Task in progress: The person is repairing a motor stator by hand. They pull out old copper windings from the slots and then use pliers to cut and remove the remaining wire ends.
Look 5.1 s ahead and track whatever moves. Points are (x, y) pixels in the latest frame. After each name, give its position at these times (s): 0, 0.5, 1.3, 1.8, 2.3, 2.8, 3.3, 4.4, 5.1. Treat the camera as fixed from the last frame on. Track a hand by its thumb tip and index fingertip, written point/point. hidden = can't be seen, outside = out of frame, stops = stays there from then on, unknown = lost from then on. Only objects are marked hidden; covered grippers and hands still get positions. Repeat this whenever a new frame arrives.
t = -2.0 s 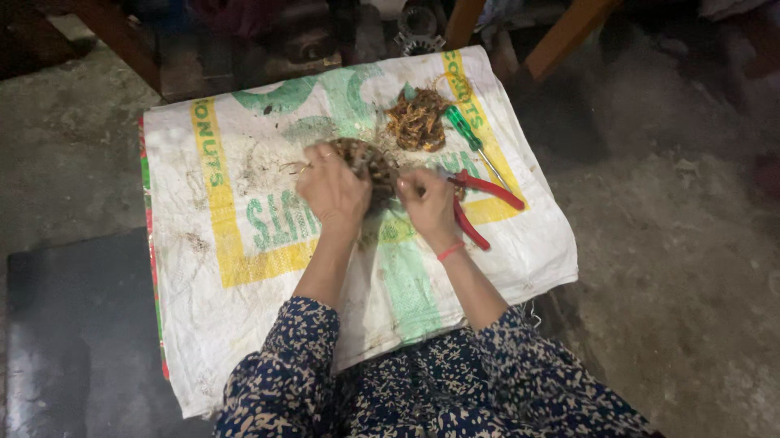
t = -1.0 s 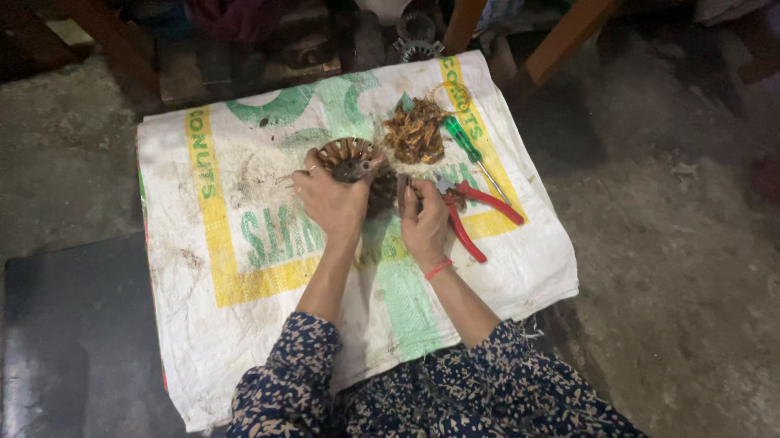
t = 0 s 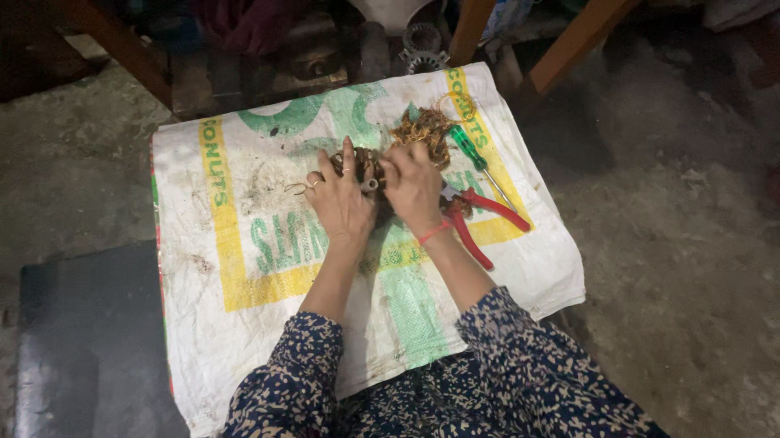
left hand: (368, 168)/(345, 138) (369, 172)/(348, 141) (375, 177)/(354, 145) (376, 178)/(350, 141) (383, 184)/(358, 145) (382, 186)/(356, 141) (381, 183)/(355, 139) (372, 191)/(315, 174) (367, 172)/(326, 152)
right hand: (386, 162)/(389, 162) (399, 180)/(399, 179) (385, 168)/(386, 163) (389, 167)/(388, 162) (399, 176)/(399, 171) (404, 180)/(404, 178) (398, 171)/(400, 172) (416, 187)/(421, 190) (407, 183)/(412, 174)

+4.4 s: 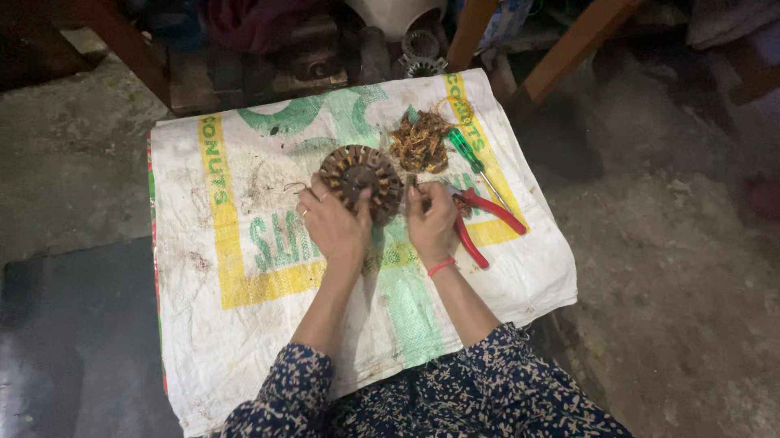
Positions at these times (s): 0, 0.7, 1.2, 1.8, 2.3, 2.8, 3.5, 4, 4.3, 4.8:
left hand: (367, 194)/(311, 177) (363, 176)/(322, 155) (373, 184)/(339, 144) (373, 188)/(334, 145) (373, 182)/(331, 148) (370, 171)/(329, 144) (370, 167)/(331, 147) (374, 184)/(338, 147) (376, 182)/(340, 144) (376, 183)/(344, 138)
right hand: (411, 191)/(416, 194) (403, 187)/(408, 178) (401, 191)/(400, 184) (396, 185)/(399, 185) (397, 182)/(398, 181) (398, 190)/(399, 191) (420, 187)/(424, 186) (384, 163)/(383, 156) (393, 163)/(389, 158) (384, 158)/(383, 156)

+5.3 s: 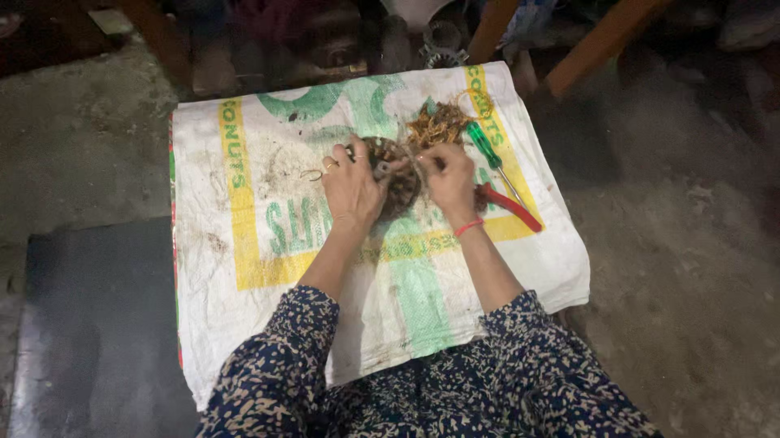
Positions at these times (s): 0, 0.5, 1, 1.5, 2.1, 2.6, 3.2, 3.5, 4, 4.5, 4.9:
round slotted motor stator: (384, 178) (374, 179) (379, 178) (376, 180) (377, 176) (379, 175) (379, 174) (370, 177) (371, 177) (369, 166) (367, 155)
small flat metal blade: (413, 161) (422, 174) hidden hidden hidden hidden hidden (416, 176) (422, 178) stops
left hand: (388, 175)/(350, 136) (394, 170)/(328, 138) (381, 182)/(351, 133) (381, 163)/(354, 136) (381, 177)/(351, 138) (386, 159)/(356, 135) (383, 151)/(350, 130) (376, 189)/(334, 118) (350, 158)/(353, 160) (377, 172)/(389, 153) (339, 108)/(302, 120)
right hand: (423, 158)/(425, 157) (425, 180)/(428, 169) (410, 163)/(410, 162) (411, 186)/(408, 176) (411, 209)/(406, 205) (415, 189)/(408, 173) (411, 215)/(404, 202) (428, 182)/(426, 172) (432, 184)/(431, 173) stops

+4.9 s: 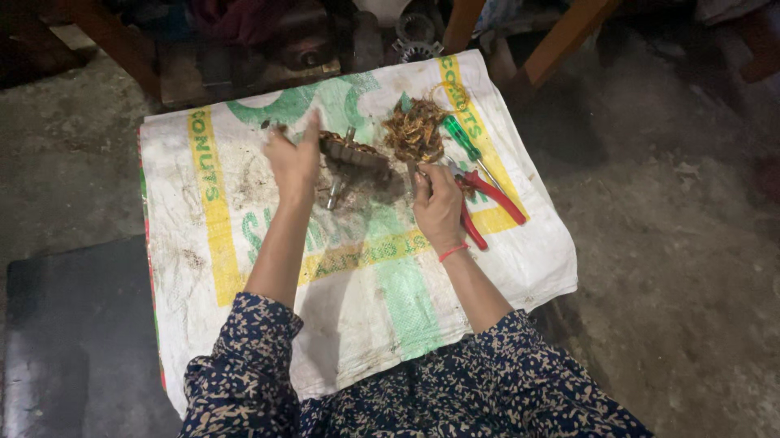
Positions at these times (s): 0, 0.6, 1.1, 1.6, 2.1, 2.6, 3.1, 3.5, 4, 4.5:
round slotted motor stator: (351, 156) (351, 157) (345, 162) (349, 178) (378, 187) (376, 187) (382, 189) stops
small flat metal blade: (412, 174) (408, 178) (410, 177) (423, 179) (430, 176) (422, 171) (431, 166) stops
left hand: (319, 110)/(282, 125) (348, 148)/(349, 129) (353, 164)/(321, 138) (356, 146)/(350, 144) (390, 144)/(373, 153) (400, 198)/(385, 156) (407, 198)/(385, 164) (410, 197)/(389, 160) (410, 192)/(386, 158) (413, 193)/(397, 159)
right hand: (421, 176)/(422, 168) (418, 177)/(419, 168) (419, 177)/(421, 172) (413, 176)/(425, 168) (423, 171)/(432, 165) (414, 168)/(420, 160) (418, 163)/(419, 157) (422, 167)/(425, 162) (418, 148)/(424, 145) (421, 160)/(428, 159)

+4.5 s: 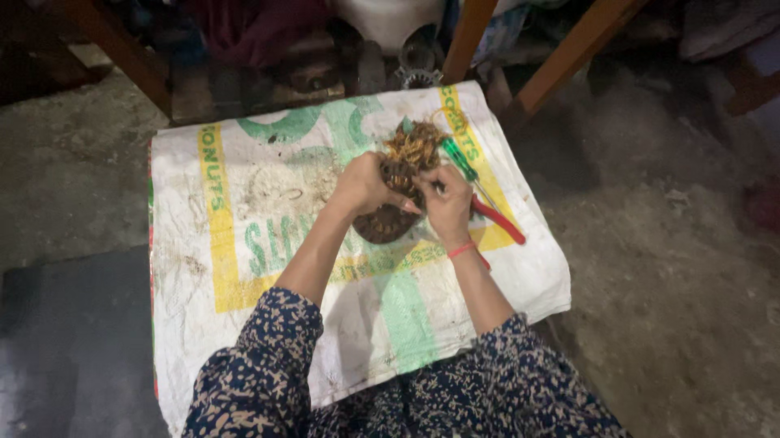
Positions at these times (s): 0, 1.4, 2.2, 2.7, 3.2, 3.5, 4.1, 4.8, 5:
small flat metal blade: (434, 186) (440, 170) hidden hidden hidden hidden hidden hidden hidden
left hand: (412, 211)/(396, 178) (405, 223)/(375, 179) (403, 214)/(392, 195) (404, 214)/(391, 197) (403, 214)/(392, 194) (403, 217)/(394, 202) (401, 218)/(389, 195) (399, 216)/(393, 201) (401, 217)/(395, 200)
right hand: (419, 179)/(426, 178) (429, 171)/(436, 172) (411, 177)/(406, 166) (408, 171)/(405, 166) (410, 169)/(404, 166) (407, 171)/(402, 168) (406, 176)/(399, 171) stops

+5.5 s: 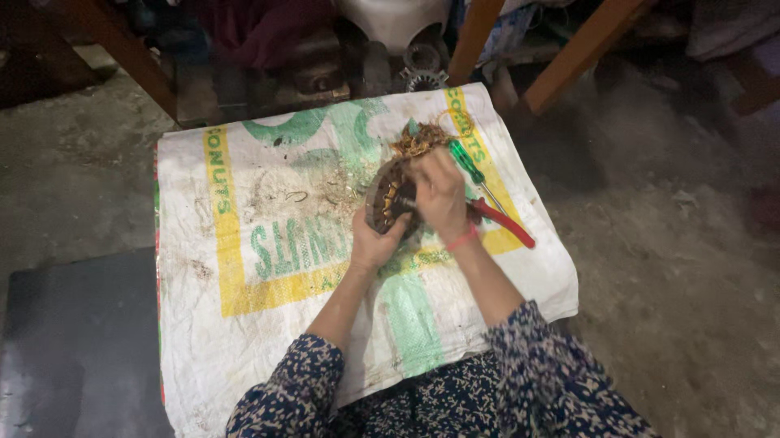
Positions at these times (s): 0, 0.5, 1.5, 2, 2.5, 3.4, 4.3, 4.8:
round slotted motor stator: (392, 200) (392, 198) (400, 196) (397, 197) (392, 197) (387, 178) (369, 192) (370, 193)
small flat metal blade: hidden hidden hidden hidden hidden (445, 174) (425, 184) hidden
left hand: (408, 217)/(398, 199) (407, 217)/(397, 200) (411, 213)/(399, 191) (410, 214)/(402, 196) (408, 216)/(400, 197) (383, 190)/(367, 178) (378, 188)/(361, 169) (381, 186)/(358, 179)
right hand: (419, 174)/(415, 169) (410, 172)/(406, 166) (430, 166)/(434, 166) (418, 163)/(427, 164) (408, 175)/(412, 175) (446, 172)/(448, 173) (429, 188)/(431, 174) (390, 166)/(389, 161)

